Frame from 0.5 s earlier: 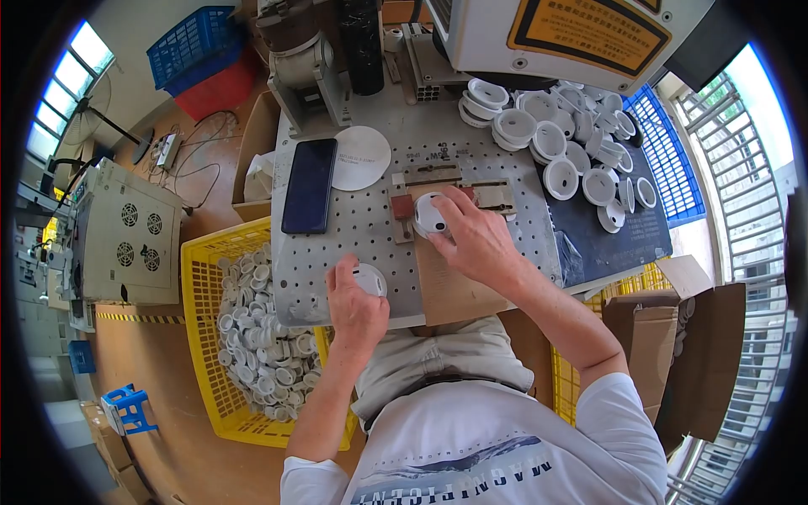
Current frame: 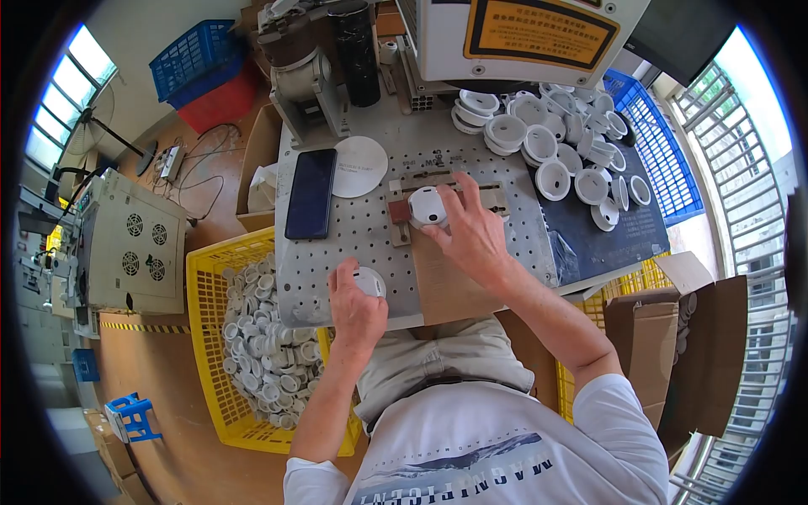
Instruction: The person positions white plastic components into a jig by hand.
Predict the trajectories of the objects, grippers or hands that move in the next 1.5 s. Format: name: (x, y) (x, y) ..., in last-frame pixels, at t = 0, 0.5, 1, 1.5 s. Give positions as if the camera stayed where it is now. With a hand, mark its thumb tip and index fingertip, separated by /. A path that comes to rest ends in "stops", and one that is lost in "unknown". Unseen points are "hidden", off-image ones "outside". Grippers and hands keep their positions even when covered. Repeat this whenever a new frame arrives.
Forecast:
white round plastic lid: (369, 283) (367, 286) (220, 324) hidden
white round plastic lid: (553, 179) (553, 179) (555, 178) (554, 201)
left hand: (370, 298)/(368, 287) (370, 298)/(368, 290) (217, 328)/(208, 312) (443, 231)/(442, 223)
right hand: (430, 231)/(444, 192) (470, 236)/(485, 208) (546, 192)/(573, 164) (552, 211)/(570, 171)

